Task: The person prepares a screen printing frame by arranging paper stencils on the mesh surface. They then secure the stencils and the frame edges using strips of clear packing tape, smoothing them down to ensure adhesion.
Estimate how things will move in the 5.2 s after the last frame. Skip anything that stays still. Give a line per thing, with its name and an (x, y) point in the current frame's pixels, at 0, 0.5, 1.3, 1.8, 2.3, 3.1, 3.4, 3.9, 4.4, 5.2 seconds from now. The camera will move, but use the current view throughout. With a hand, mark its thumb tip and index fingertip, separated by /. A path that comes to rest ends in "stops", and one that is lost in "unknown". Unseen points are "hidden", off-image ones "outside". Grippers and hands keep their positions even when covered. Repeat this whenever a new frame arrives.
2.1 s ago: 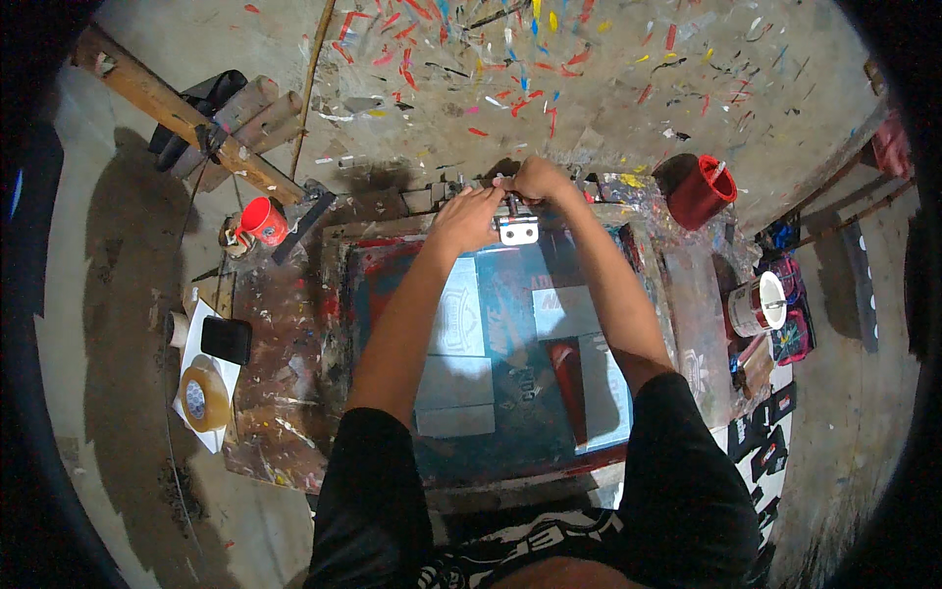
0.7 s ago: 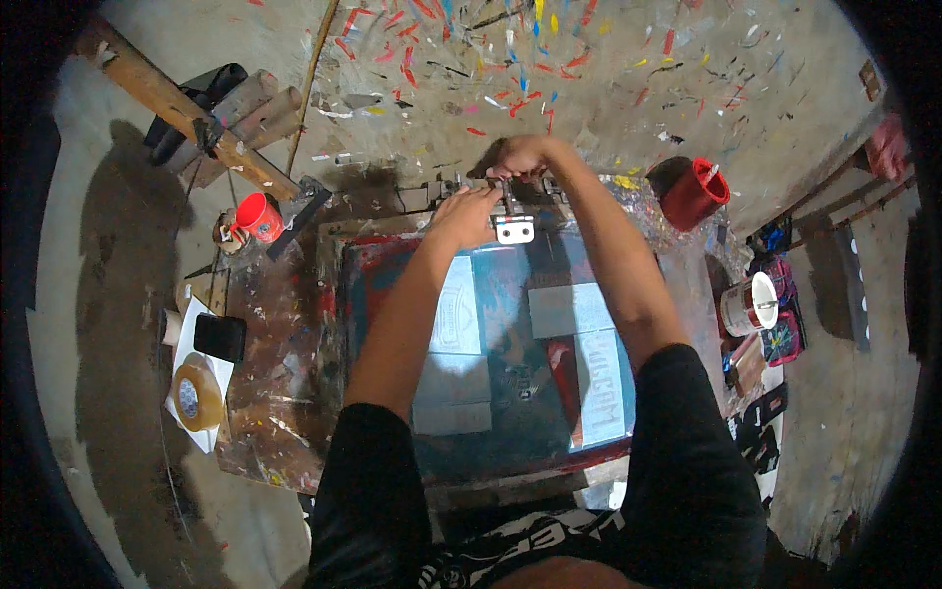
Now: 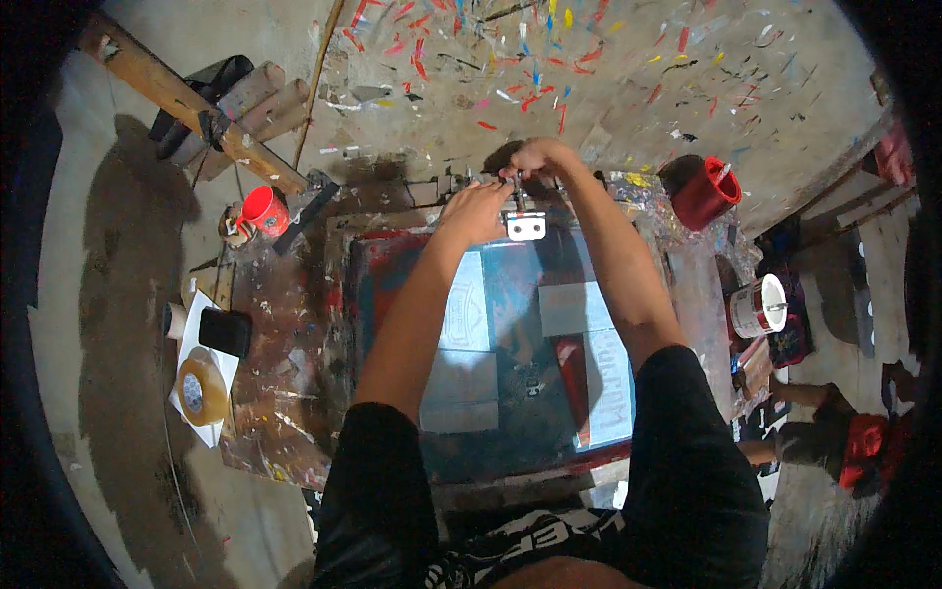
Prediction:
left hand: (504, 228)/(502, 194) (497, 223)/(499, 192) (509, 226)/(503, 185) (507, 230)/(520, 192) (504, 225)/(524, 192) (504, 215)/(520, 191) (501, 222)/(510, 197) (350, 465)/(311, 454) (353, 463)/(324, 457) (347, 459)/(318, 450)
right hand: (499, 175)/(512, 175) (502, 171)/(506, 159) (498, 169)/(527, 183) (497, 171)/(530, 179) (507, 175)/(514, 178) (504, 179)/(510, 164) (500, 174)/(517, 171) (589, 484)/(621, 441) (592, 475)/(618, 443) (590, 478)/(614, 449)

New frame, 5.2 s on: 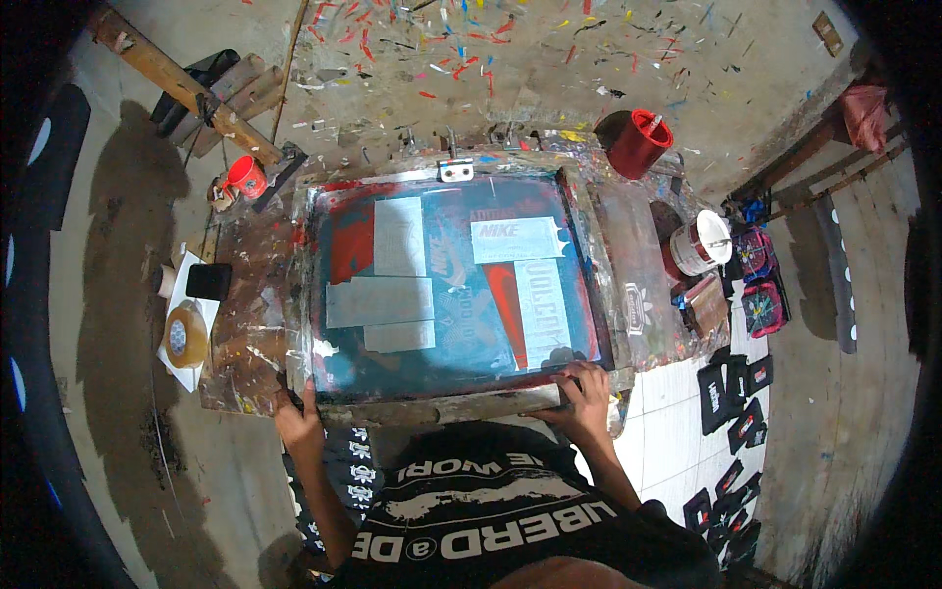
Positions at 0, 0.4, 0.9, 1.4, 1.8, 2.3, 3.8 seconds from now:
roll of clear packing tape: (185, 337) (185, 337) (185, 337) (184, 332) (194, 357) (319, 387) (292, 419)
left hand: (307, 387)/(284, 380) (310, 385)/(282, 378) (317, 379)/(301, 391) (211, 328)/(190, 330) (238, 371)/(216, 371) (368, 420)/(341, 404) (313, 418)/(291, 397)
right hand: (537, 412)/(556, 379) (542, 413)/(558, 378) (550, 408)/(572, 368) (546, 385)/(561, 357) (376, 368)/(376, 329) (384, 381)/(382, 369) (506, 243)/(513, 244)

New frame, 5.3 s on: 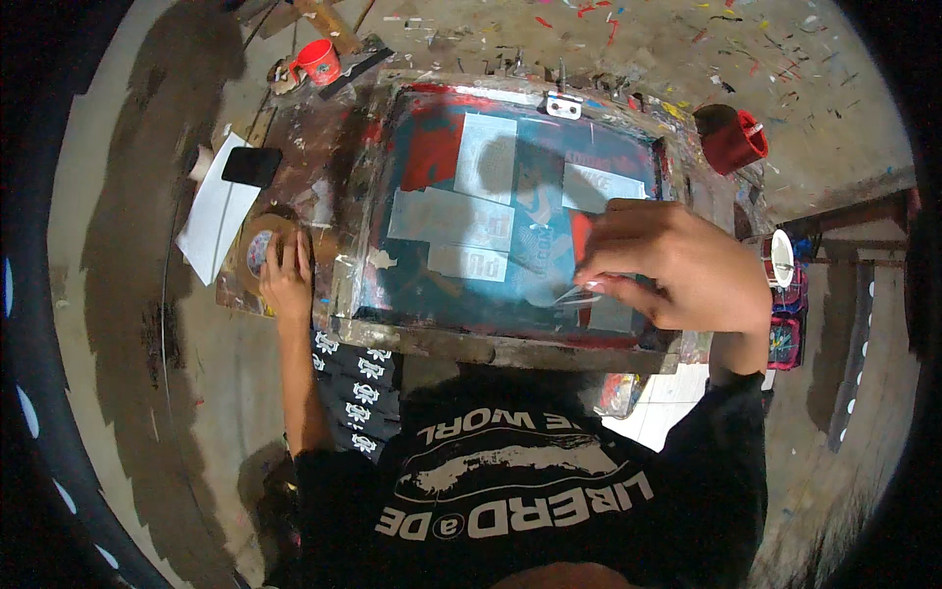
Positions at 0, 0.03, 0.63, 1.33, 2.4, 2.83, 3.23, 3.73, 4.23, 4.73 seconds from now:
roll of clear packing tape: (271, 253) (271, 254) (274, 258) (274, 258) (274, 258) (274, 258) (274, 258) (273, 251) (345, 367) (245, 363)
strip of clear tape: (571, 296) (562, 296) (495, 233) (485, 241) (475, 227) (467, 215) (449, 238) hidden hidden hidden
strip of clear tape: hidden hidden hidden hidden hidden hidden hidden hidden (420, 241) (565, 400)
left hand: (295, 243)/(290, 231) (298, 245)/(292, 232) (494, 303)/(488, 294) (487, 306)/(473, 302) (484, 311)/(453, 286) (481, 310)/(460, 292) (505, 342)/(488, 329) (313, 271)/(283, 261) (346, 334)/(346, 331) (338, 483)/(307, 457)
right hand: (607, 285)/(598, 276) (602, 283)/(593, 276) (517, 178)/(510, 170) (511, 187)/(505, 179) (502, 190)/(499, 164) (498, 173)/(499, 161) (451, 204)/(436, 178) (314, 245)/(297, 224) (487, 174)/(487, 174) (737, 299)/(741, 296)

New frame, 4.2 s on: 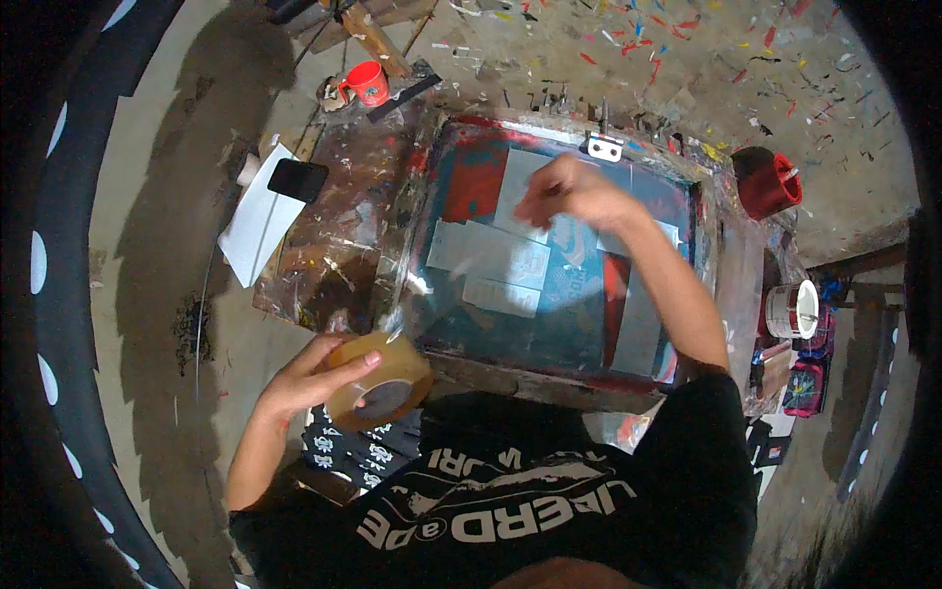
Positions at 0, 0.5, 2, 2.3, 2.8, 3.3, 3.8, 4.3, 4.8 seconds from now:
roll of clear packing tape: (375, 383) (287, 373) (317, 280) stops
strip of clear tape: (459, 274) (575, 438) (528, 292) (530, 284) (530, 262) (517, 317) (513, 311) (517, 289) (506, 258)
left hand: (380, 354)/(380, 350) (359, 488)/(336, 462) (532, 355)/(523, 281) (525, 343)/(525, 284) (499, 290)/(505, 276) (494, 282)/(496, 281) (478, 252)/(480, 259) (495, 284)/(504, 259) (509, 329)/(507, 319)
right hand: (527, 215)/(527, 214) (754, 354)/(759, 350) (565, 280)/(553, 268) (571, 245)/(558, 234) (579, 242)/(567, 233) (578, 375)/(554, 346) (576, 394)/(552, 368) (571, 297)/(554, 285) (539, 199)/(522, 197)

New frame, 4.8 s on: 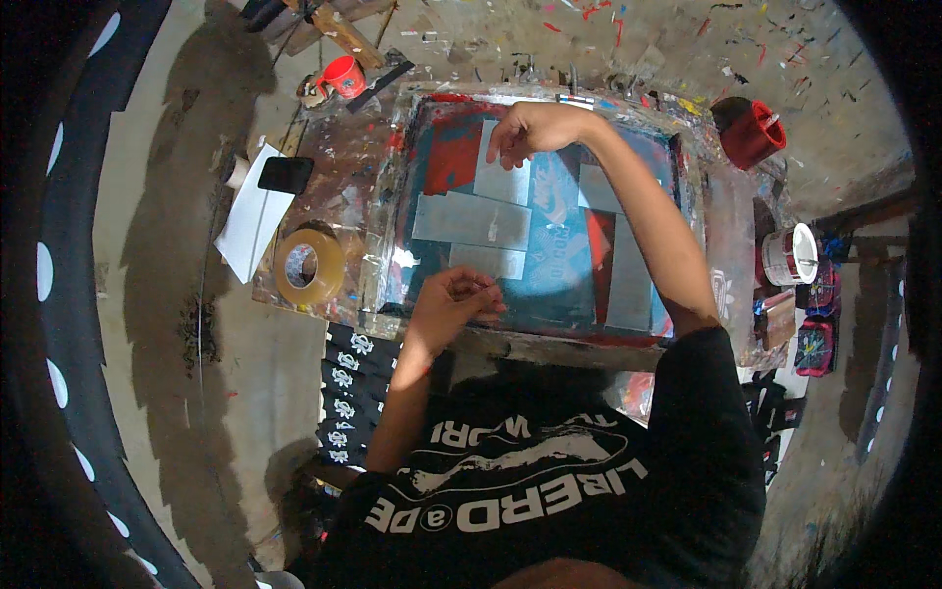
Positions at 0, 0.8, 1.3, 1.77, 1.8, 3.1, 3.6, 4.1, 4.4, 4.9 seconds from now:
roll of clear packing tape: (308, 267) (308, 267) (308, 267) (308, 267) (308, 267) (365, 377) (268, 331) (230, 389) (287, 263) (328, 257)
strip of clear tape: hidden hidden hidden hidden hidden (427, 246) (585, 406) (535, 437) (707, 322) (678, 259)
left hand: (494, 292)/(493, 284) (491, 308)/(471, 292) (489, 311)/(460, 287) (484, 305)/(467, 281) (490, 309)/(475, 286) (359, 339)/(363, 348) (339, 472)/(304, 425) (273, 491)/(253, 475) (297, 270)/(293, 259) (364, 254)/(324, 226)
right hand: (511, 163)/(496, 163) (511, 191)/(505, 187) (507, 196)/(506, 177) (492, 184)/(493, 169) (495, 188)/(489, 175) (494, 171)/(493, 176) (783, 332)/(789, 328) (721, 338)/(725, 337) (740, 322)/(736, 306) (717, 259)/(713, 243)

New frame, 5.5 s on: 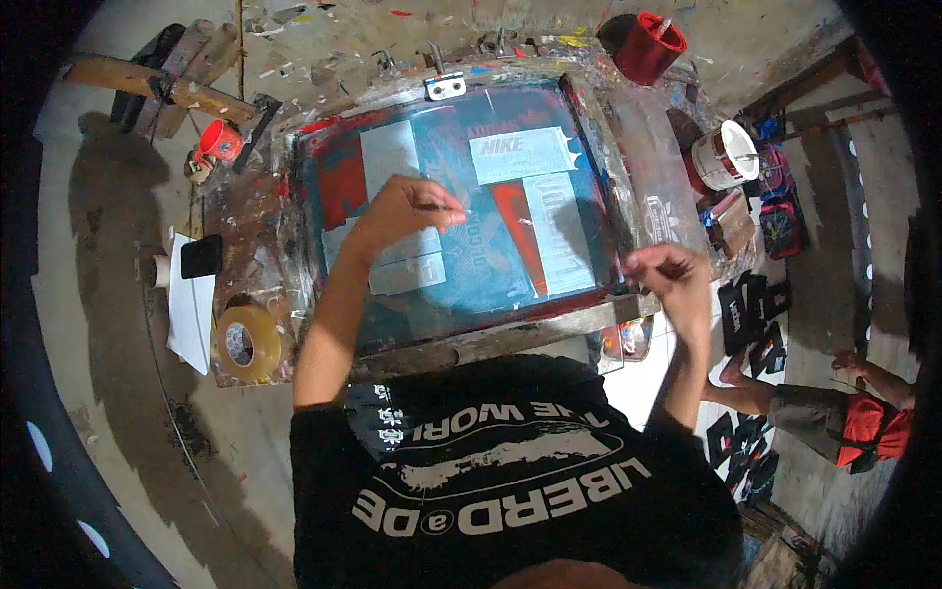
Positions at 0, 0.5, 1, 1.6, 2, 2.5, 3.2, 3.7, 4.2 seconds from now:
roll of clear packing tape: (247, 343) (247, 343) (247, 343) (247, 343) (247, 343) (247, 343) (247, 356) (277, 368) (290, 413)
strip of clear tape: (542, 244) (519, 222) (516, 219) (519, 218) (521, 214) (526, 230) hidden hidden hidden
strip of clear tape: hidden hidden hidden hidden hidden hidden hidden (282, 318) (382, 268)
left hand: (456, 221)/(457, 213) (483, 159)/(484, 144) (485, 161)/(479, 133) (484, 162)/(477, 133) (486, 157)/(478, 124) (515, 178)/(503, 148) (275, 360)/(244, 352) (287, 384)/(273, 382) (316, 407)/(293, 389)
right hand: (633, 267)/(629, 259) (555, 292)/(559, 285) (549, 296)/(569, 275) (549, 296)/(569, 272) (559, 295)/(581, 268) (539, 304)/(544, 291) (288, 317)/(266, 278) (286, 305)/(288, 299) (485, 136)/(485, 133)

